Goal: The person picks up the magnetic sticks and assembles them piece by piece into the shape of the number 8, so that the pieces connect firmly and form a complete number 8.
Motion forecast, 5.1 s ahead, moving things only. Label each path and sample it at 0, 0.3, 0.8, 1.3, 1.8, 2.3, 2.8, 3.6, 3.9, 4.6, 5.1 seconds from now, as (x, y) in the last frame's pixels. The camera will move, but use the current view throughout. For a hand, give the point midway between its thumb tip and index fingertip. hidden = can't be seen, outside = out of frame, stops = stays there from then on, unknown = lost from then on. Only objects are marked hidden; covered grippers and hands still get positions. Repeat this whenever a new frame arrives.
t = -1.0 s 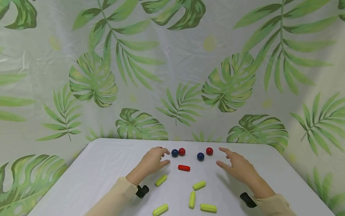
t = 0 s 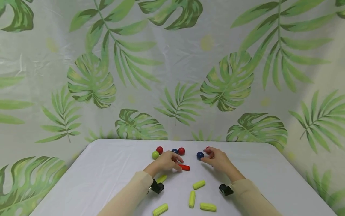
blue magnetic ball: (200, 155) (200, 155) (199, 156) (198, 158) (198, 160) stops
right hand: (204, 155) (202, 155) (201, 155) (201, 157) (200, 159) (198, 161) stops

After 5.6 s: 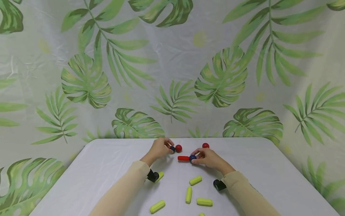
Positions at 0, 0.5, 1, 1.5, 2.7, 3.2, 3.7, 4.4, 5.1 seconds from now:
blue magnetic ball: (172, 149) (171, 149) (171, 150) (171, 155) (173, 158) stops
left hand: (175, 149) (176, 148) (175, 151) (175, 154) (177, 157) (178, 156) (178, 157) (177, 156) (173, 158)

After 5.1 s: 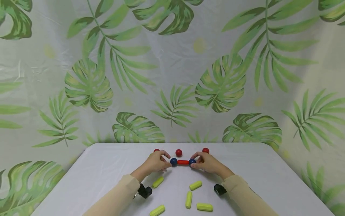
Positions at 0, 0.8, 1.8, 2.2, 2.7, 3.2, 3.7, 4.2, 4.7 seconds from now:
yellow-green magnetic stick: (158, 182) (158, 182) (158, 182) (158, 182) (158, 182) (159, 182) (163, 180) (168, 174) (171, 171)
left hand: (173, 162) (166, 175) (161, 181) (162, 181) (162, 181) (163, 182) (166, 178) (171, 172) (174, 170)
right hand: (193, 162) (191, 162) (186, 163) (183, 162) (177, 161) stops

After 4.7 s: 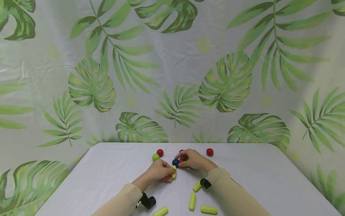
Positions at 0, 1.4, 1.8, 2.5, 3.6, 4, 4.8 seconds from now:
left hand: (177, 171) (178, 170) (178, 169) (178, 170) (169, 162) (163, 156) (160, 155)

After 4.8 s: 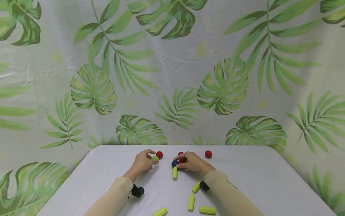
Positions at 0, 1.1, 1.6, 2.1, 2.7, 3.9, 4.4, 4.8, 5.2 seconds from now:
yellow-green magnetic ball: (155, 159) (155, 159) (158, 165) (166, 175) (171, 181) (174, 181) stops
left hand: (159, 157) (160, 159) (162, 164) (170, 175) (174, 181) (178, 180) stops
right hand: (178, 163) (178, 164) (178, 163) (178, 163) (178, 163) (178, 163) (178, 163) (183, 160) (192, 172)

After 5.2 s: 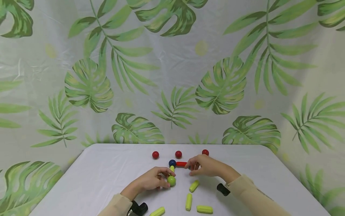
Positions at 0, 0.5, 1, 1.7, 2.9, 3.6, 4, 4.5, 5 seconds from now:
yellow-green magnetic stick: (194, 185) (194, 185) (194, 185) (193, 184) (183, 183) stops
right hand: (190, 171) (198, 182) (198, 184) (199, 183) (189, 184) (188, 184) (188, 183) (188, 181) (194, 170)

